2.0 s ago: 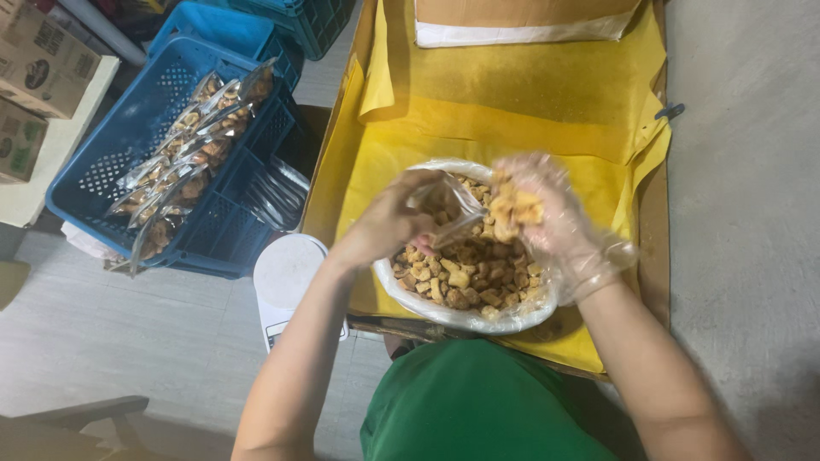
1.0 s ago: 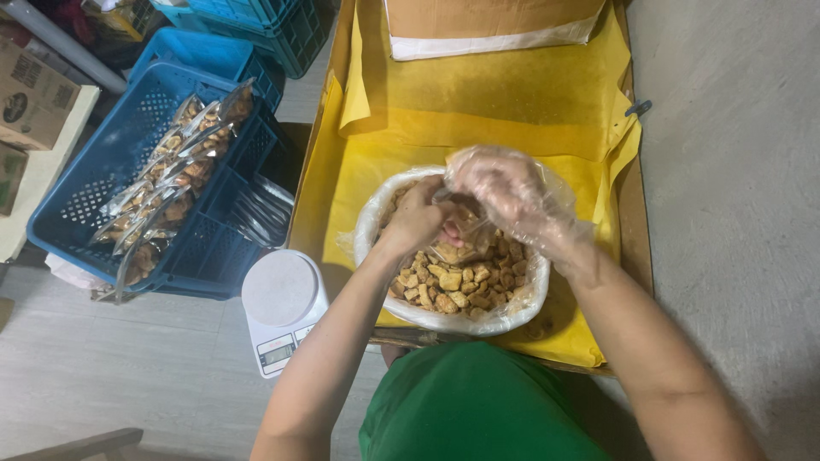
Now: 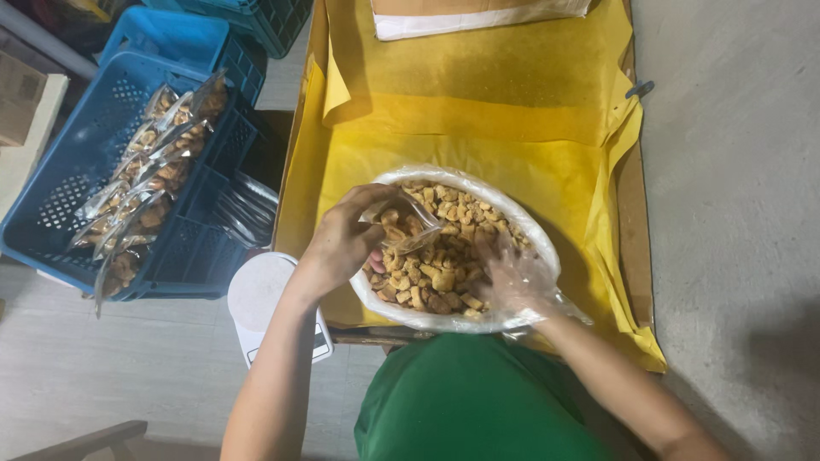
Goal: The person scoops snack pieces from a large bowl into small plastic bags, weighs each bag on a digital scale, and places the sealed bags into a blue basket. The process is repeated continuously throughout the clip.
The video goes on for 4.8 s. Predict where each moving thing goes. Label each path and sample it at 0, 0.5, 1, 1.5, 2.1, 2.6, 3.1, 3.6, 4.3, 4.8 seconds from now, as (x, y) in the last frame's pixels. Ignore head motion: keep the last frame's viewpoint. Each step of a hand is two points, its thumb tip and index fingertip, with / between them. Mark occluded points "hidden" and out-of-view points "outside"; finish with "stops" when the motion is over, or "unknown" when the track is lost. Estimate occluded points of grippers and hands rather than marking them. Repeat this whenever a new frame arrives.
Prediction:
clear plastic snack pouch: (404, 225) (406, 222) (404, 221) (446, 234) (445, 230) (425, 217) (413, 211) (392, 227) (216, 302) (193, 308)
handful of snack pieces: hidden hidden (462, 262) (461, 188) hidden hidden hidden hidden hidden hidden
left hand: (380, 229)/(395, 192) (377, 229)/(396, 189) (377, 236)/(393, 182) (434, 234)/(430, 182) (434, 215)/(443, 182) (401, 213)/(409, 173) (392, 214)/(400, 178) (366, 232)/(381, 191) (171, 320)/(170, 283) (150, 326)/(145, 298)
right hand: (467, 282)/(476, 237) (441, 271)/(441, 233) (441, 266)/(443, 260) (479, 144)/(461, 143) (446, 153)/(457, 131) (482, 135)/(488, 104) (511, 212)/(512, 201) (481, 252)/(479, 235) (370, 261)/(363, 244) (274, 280)/(262, 266)

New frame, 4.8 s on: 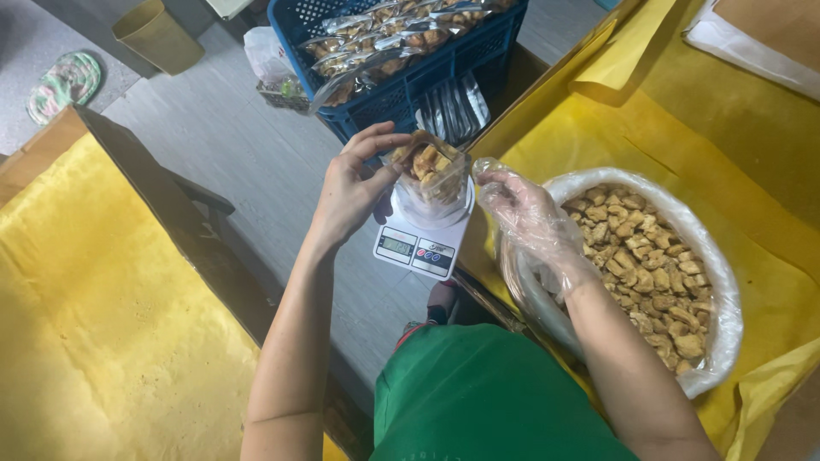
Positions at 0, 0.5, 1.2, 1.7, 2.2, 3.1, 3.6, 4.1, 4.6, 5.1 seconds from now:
clear plastic snack pouch: (434, 178) (437, 176) (440, 184) (438, 179) (598, 71) (603, 341) (612, 360) (602, 361) (581, 349) (572, 337)
left hand: (398, 168)/(406, 141) (408, 154)/(405, 140) (412, 157)/(421, 148) (433, 163)/(435, 137) outside (647, 264)/(643, 255) (631, 296)/(629, 277) (633, 285)/(632, 277) (633, 272)/(629, 256) (538, 252)/(523, 243)
right hand: (488, 200)/(481, 181) (487, 205)/(483, 182) (496, 211)/(493, 189) (520, 217)/(514, 202) (613, 194)/(605, 182) (668, 274)/(657, 232) (676, 296)/(634, 250) (655, 294)/(641, 274) (661, 278)/(660, 241) (643, 266)/(625, 256)

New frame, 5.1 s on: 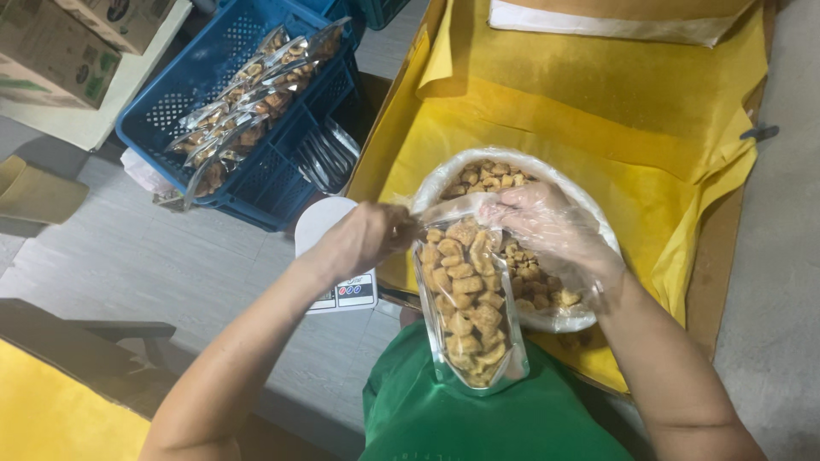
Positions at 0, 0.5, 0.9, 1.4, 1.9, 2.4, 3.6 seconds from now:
clear plastic snack pouch: (468, 295) (325, 209) (128, 99) (204, 163) stops
left hand: (413, 236)/(402, 234) (273, 202)/(291, 187) (98, 118)/(90, 80) (182, 167)/(179, 147) (256, 175)/(256, 181) (317, 176)/(318, 175) (510, 205)/(509, 202)
right hand: (484, 212)/(474, 209) (313, 160)/(305, 157) (129, 72)/(94, 65) (207, 141)/(188, 140) (289, 119)/(283, 106) (413, 160)/(410, 153) (521, 214)/(518, 215)

